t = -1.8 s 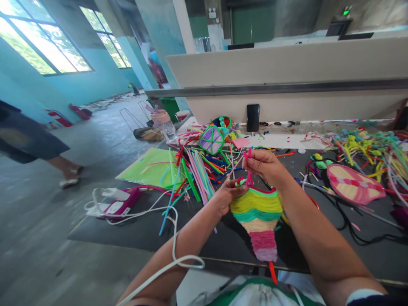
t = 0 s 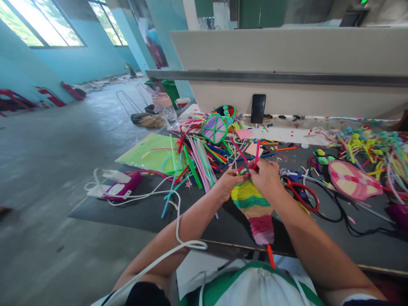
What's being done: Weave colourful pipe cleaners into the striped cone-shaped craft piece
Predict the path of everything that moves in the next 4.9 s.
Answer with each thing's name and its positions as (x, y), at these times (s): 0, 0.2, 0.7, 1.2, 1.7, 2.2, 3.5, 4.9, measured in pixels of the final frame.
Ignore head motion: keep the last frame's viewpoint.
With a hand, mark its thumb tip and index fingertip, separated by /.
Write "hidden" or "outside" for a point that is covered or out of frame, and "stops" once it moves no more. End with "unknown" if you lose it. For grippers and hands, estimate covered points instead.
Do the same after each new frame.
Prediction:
striped cone-shaped woven craft piece: (256, 208) (257, 208) (257, 207) (258, 206) (262, 201) (260, 201) (259, 211) (250, 183)
magenta pipe cleaner: (249, 167) (252, 169) (252, 173) (251, 175) (255, 169) (257, 166) (255, 178) (243, 152)
left hand: (252, 178)/(250, 176) (250, 176)/(248, 165) (237, 161)/(243, 173) (237, 163)/(237, 179) (246, 170)/(241, 158) (253, 177)/(252, 172) (253, 182)/(254, 176) (225, 166)/(225, 153)
right hand: (252, 169)/(250, 166) (253, 170)/(251, 164) (257, 167)/(256, 169) (256, 168)/(258, 171) (261, 162)/(263, 166) (270, 167)/(269, 164) (263, 180)/(259, 184) (252, 177)/(251, 166)

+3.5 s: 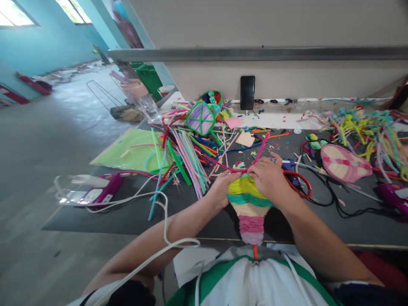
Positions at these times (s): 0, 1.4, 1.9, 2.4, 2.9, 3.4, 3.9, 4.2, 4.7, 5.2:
striped cone-shaped woven craft piece: (250, 205) (238, 178) (238, 181) (239, 182) (240, 182) (240, 181) (241, 176) (241, 182) (241, 186) (243, 188)
magenta pipe cleaner: (245, 170) (228, 144) (226, 146) (227, 148) (228, 149) (228, 148) (234, 141) (242, 145) (246, 148) (249, 152)
left hand: (243, 175)/(244, 169) (209, 161)/(207, 147) (219, 162)/(226, 150) (221, 164)/(227, 153) (220, 167)/(227, 155) (220, 167)/(228, 154) (220, 157)/(219, 147) (227, 162)/(226, 152) (227, 162)/(227, 154) (232, 163)/(229, 150)
right hand: (254, 172)/(250, 177) (240, 171)/(239, 159) (235, 178)/(232, 166) (235, 179)/(234, 165) (235, 180)/(234, 167) (237, 178)/(236, 167) (245, 171)/(242, 155) (260, 157)/(259, 144) (260, 158)/(258, 151) (260, 155)/(259, 149)

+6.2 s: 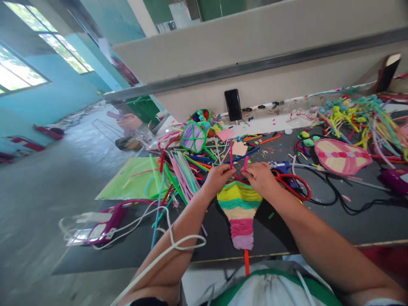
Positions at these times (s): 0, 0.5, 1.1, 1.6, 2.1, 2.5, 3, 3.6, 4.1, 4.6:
striped cone-shaped woven craft piece: (240, 211) (240, 210) (237, 210) (237, 210) (237, 210) (235, 212) (237, 215) (224, 208) (225, 208) (230, 208)
magenta pipe cleaner: (238, 177) (237, 178) (236, 174) (234, 176) (235, 176) (233, 179) (243, 182) (228, 177) (227, 178) (231, 176)
left hand: (235, 171)/(231, 178) (231, 169)/(228, 178) (223, 166)/(224, 173) (225, 165)/(223, 174) (223, 166)/(224, 167) (222, 174)/(218, 173) (235, 182)/(243, 178) (219, 178)/(221, 174) (218, 176)/(221, 175) (223, 179)/(225, 180)
right hand: (242, 172)/(242, 175) (242, 172)/(240, 175) (249, 171)/(246, 172) (242, 172)/(243, 175) (248, 173)/(247, 174) (248, 182)/(246, 183) (246, 183)/(246, 184) (238, 174)/(236, 167) (230, 180)/(227, 179) (233, 179)/(230, 179)

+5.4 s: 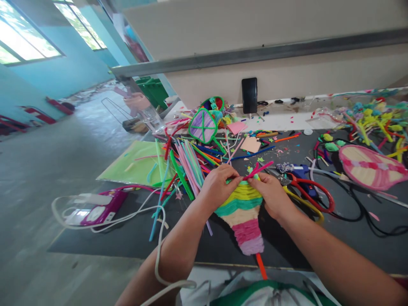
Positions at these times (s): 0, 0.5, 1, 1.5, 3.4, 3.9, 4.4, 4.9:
left hand: (241, 177)/(240, 181) (239, 174)/(240, 178) (237, 174)/(239, 174) (236, 174)/(238, 174) (202, 154)/(200, 145) (242, 178)/(244, 177) (242, 179)/(243, 180) (246, 179)/(248, 181)
right hand: (247, 179)/(244, 178) (251, 174)/(252, 178) (256, 171)/(252, 176) (247, 184)/(241, 179) (257, 170)/(259, 173) unknown

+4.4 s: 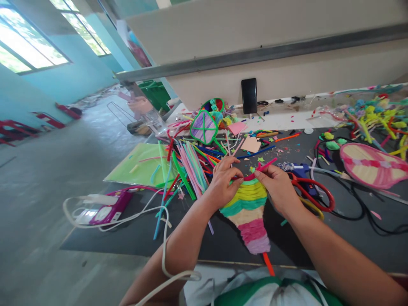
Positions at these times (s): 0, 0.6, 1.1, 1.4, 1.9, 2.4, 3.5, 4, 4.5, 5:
left hand: (242, 179)/(243, 179) (246, 179)/(248, 181) (247, 181)/(249, 184) (248, 182)/(250, 186) (249, 184)/(252, 187) (248, 183)/(250, 186) stops
right hand: (254, 171)/(255, 174) (252, 172)/(254, 176) (256, 169)/(256, 177) (255, 172)/(259, 180) (256, 176)/(259, 180) (257, 172)/(257, 176) (251, 178)/(250, 175) (250, 180)/(250, 180) (252, 180)/(250, 181) (251, 179)/(250, 177)

